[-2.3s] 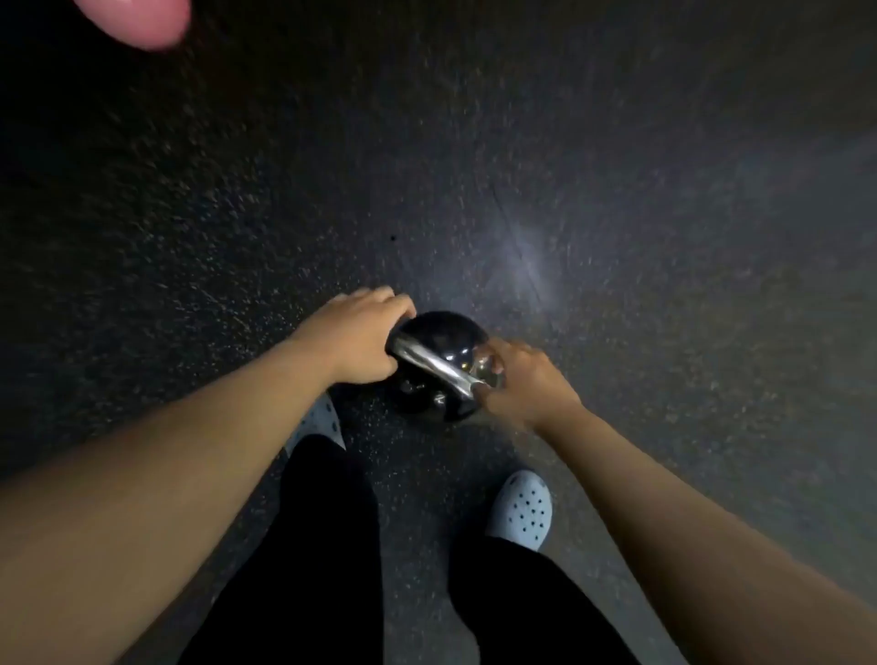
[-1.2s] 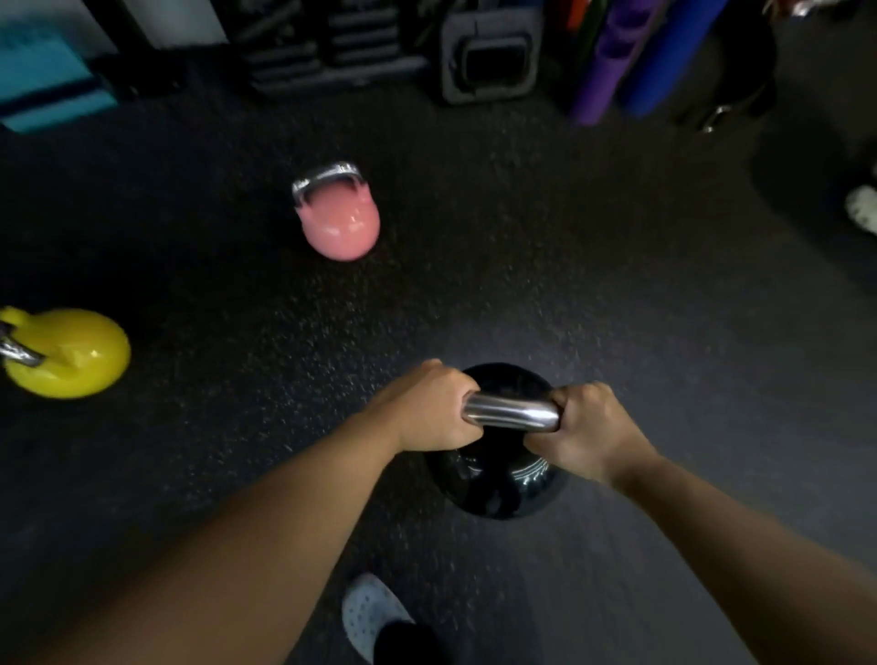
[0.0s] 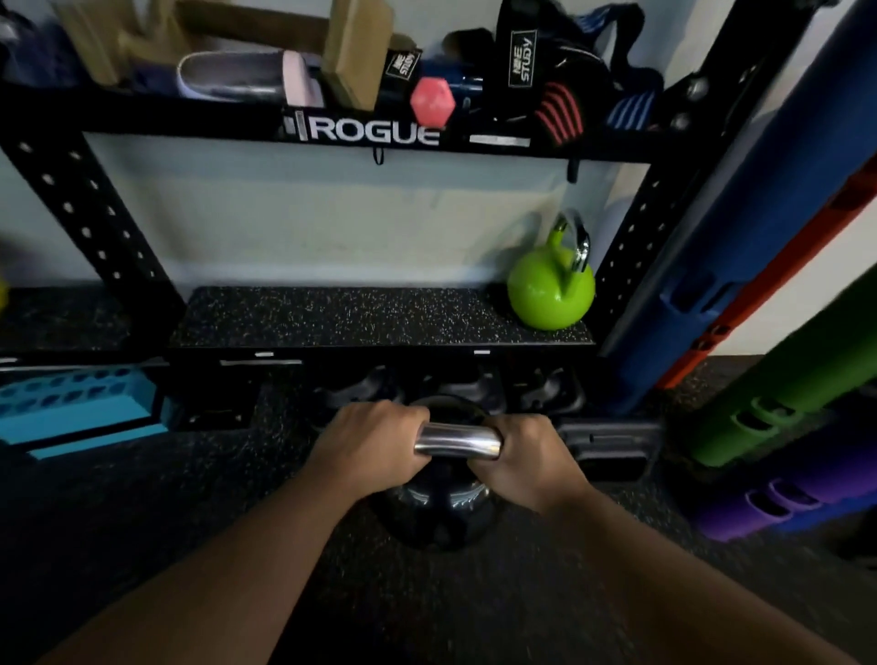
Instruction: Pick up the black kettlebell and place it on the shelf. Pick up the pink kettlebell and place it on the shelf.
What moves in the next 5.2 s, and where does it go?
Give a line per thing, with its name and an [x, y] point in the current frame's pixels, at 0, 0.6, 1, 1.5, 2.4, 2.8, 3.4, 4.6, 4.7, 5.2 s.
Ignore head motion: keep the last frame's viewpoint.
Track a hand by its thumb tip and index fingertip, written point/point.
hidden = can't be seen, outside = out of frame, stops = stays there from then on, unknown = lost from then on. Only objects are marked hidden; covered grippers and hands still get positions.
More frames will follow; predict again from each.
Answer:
black kettlebell: [441, 477] [466, 288] [467, 281] [464, 281] [463, 272] stops
pink kettlebell: outside outside outside outside outside outside outside [354, 335] [337, 326] [300, 315]
left hand: [430, 432]/[419, 429] [454, 252]/[453, 247] [455, 246]/[453, 239] [453, 237]/[447, 225] [327, 433]/[328, 408] outside outside [336, 285]/[326, 284] [318, 274]/[309, 272] [256, 245]/[256, 239]
right hand: [475, 443]/[479, 441] [489, 258]/[492, 253] [487, 246]/[489, 243] [482, 240]/[485, 235] [369, 399]/[359, 382] [390, 659]/[373, 636] outside [353, 286]/[355, 282] [336, 274]/[337, 270] [282, 239]/[278, 237]

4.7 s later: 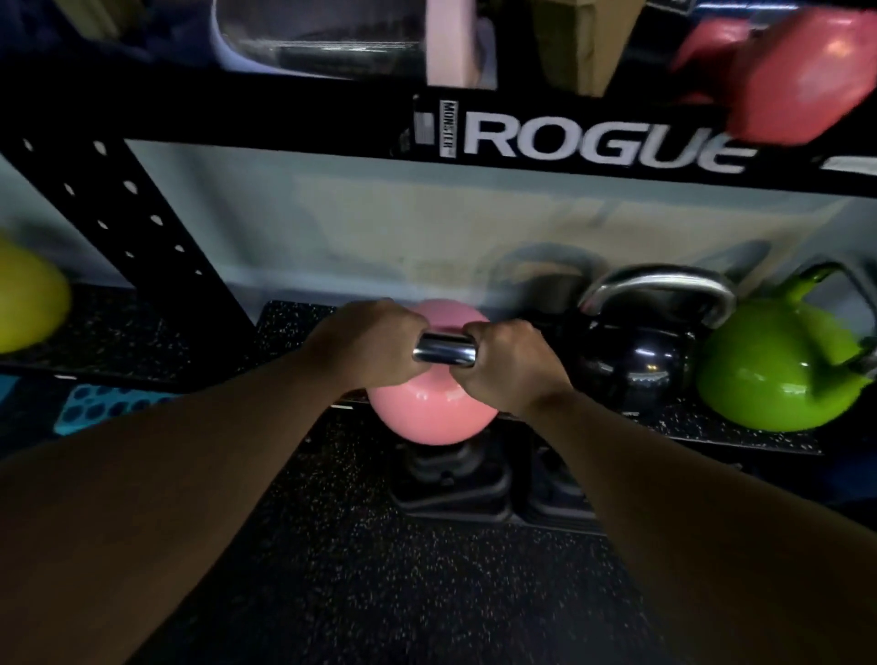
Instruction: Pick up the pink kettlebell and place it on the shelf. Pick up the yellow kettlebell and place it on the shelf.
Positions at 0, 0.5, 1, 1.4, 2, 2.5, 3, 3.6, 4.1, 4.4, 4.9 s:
pink kettlebell: [434, 377] [373, 337] [383, 326] stops
left hand: [430, 357]/[416, 348] [340, 283]/[341, 273] [355, 259]/[356, 248] [350, 260]/[341, 230] [127, 450]/[128, 406] outside outside outside outside outside outside
right hand: [458, 359]/[459, 347] [377, 279]/[372, 274] [379, 258]/[387, 247] [381, 265]/[386, 243] [181, 393]/[154, 359] outside outside outside outside outside outside

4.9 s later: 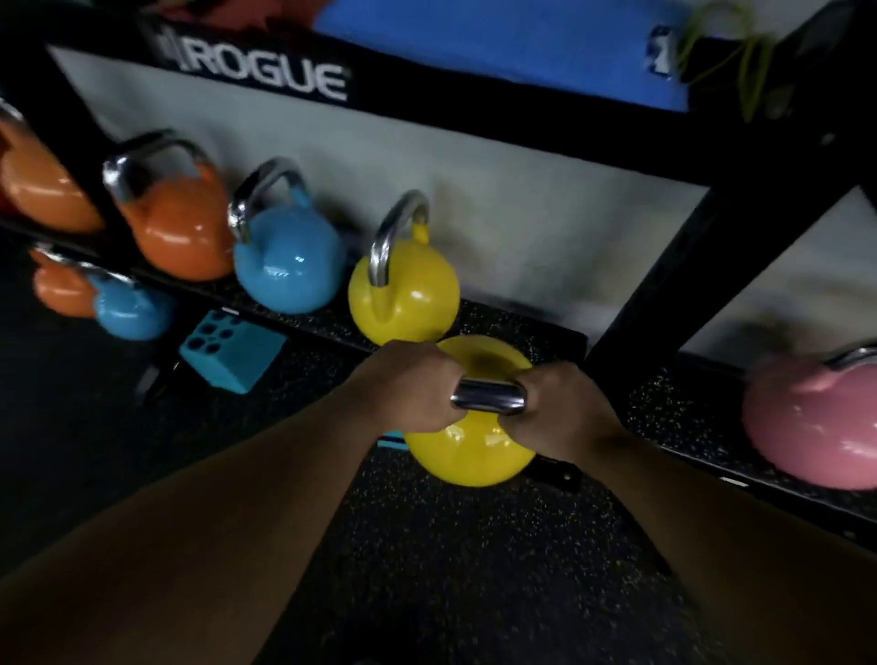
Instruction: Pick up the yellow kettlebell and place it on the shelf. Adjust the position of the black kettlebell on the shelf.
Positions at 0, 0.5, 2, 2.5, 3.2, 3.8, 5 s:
yellow kettlebell: [473, 414] [514, 362] [518, 347] [495, 342] stops
left hand: [469, 400]/[456, 386] [511, 310]/[511, 299] [541, 297]/[565, 263] [762, 430]/[786, 406] outside outside outside
right hand: [511, 410]/[517, 404] [552, 326]/[549, 323] [609, 321]/[605, 279] outside outside outside outside

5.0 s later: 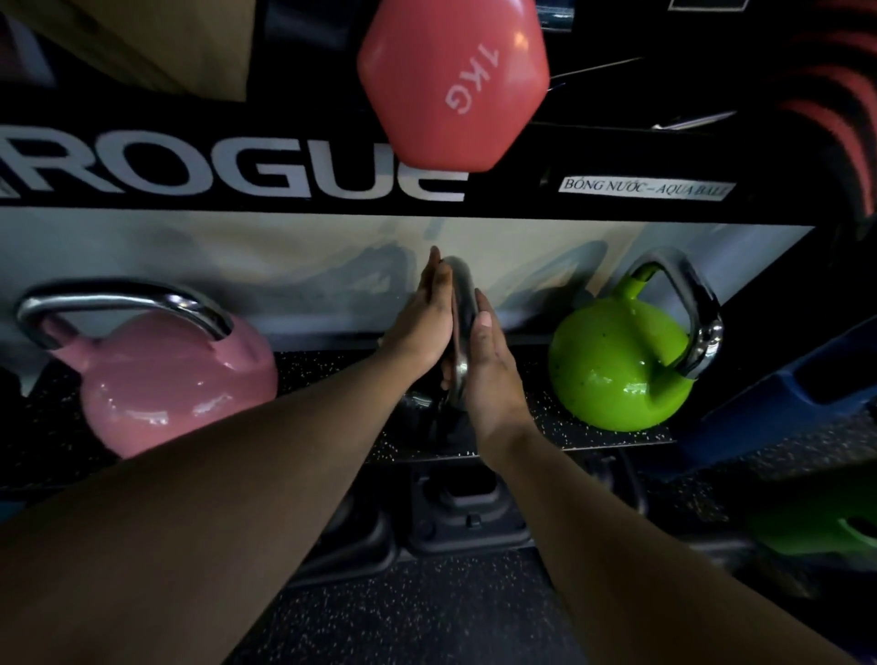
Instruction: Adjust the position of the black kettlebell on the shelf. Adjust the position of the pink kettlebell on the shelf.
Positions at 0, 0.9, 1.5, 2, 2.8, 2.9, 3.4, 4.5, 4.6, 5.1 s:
black kettlebell: [441, 391] [439, 387] [442, 394] [415, 371] stops
pink kettlebell: [175, 380] [175, 380] [175, 380] [175, 380] [173, 388] [180, 391] [184, 397] [172, 400] stops
left hand: [442, 262]/[435, 244] [449, 258]/[444, 247] [439, 268]/[435, 256] [311, 287]/[299, 258] [55, 271]/[50, 277] [41, 285]/[68, 293] [94, 274]/[132, 280] [74, 249]/[146, 261] [71, 249]/[146, 263] [78, 254]/[141, 262]
right hand: [478, 314]/[470, 290] [475, 315]/[462, 289] [481, 314]/[465, 290] [377, 325]/[383, 265] [74, 301]/[136, 317] [91, 294]/[130, 329] [113, 299]/[109, 298] [70, 308]/[106, 284] [63, 305]/[98, 286] [70, 306]/[88, 285]

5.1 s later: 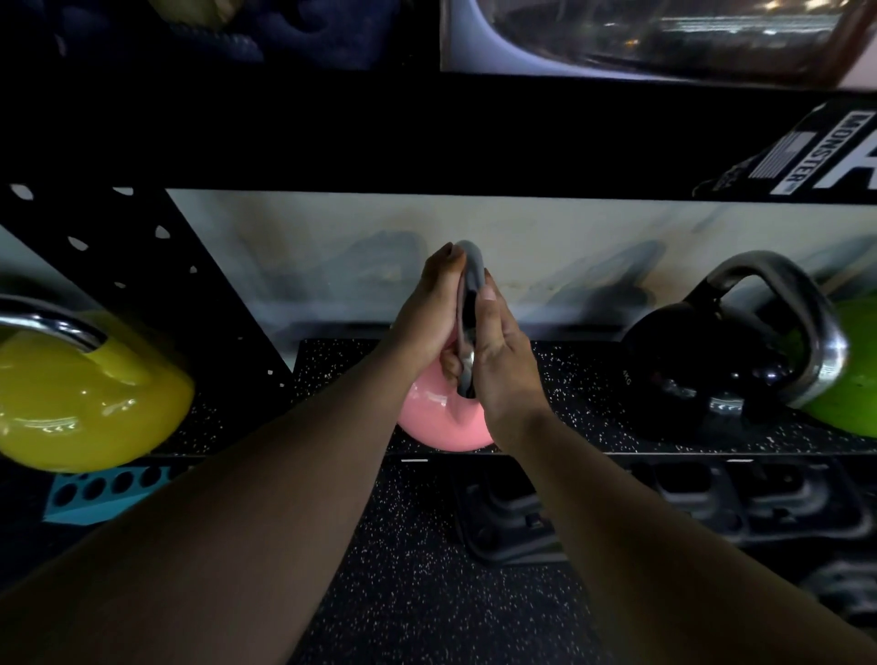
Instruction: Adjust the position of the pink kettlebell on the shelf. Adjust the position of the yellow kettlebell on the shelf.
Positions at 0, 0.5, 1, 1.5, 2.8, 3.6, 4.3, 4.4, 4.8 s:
left hand: [462, 244]/[471, 252] [466, 248]/[461, 248] [308, 367]/[302, 315] outside outside outside/[60, 258] outside/[69, 258] outside/[69, 258] outside/[64, 259]
right hand: [483, 293]/[466, 273] [476, 287]/[469, 275] [392, 342]/[405, 286] outside outside outside outside outside outside

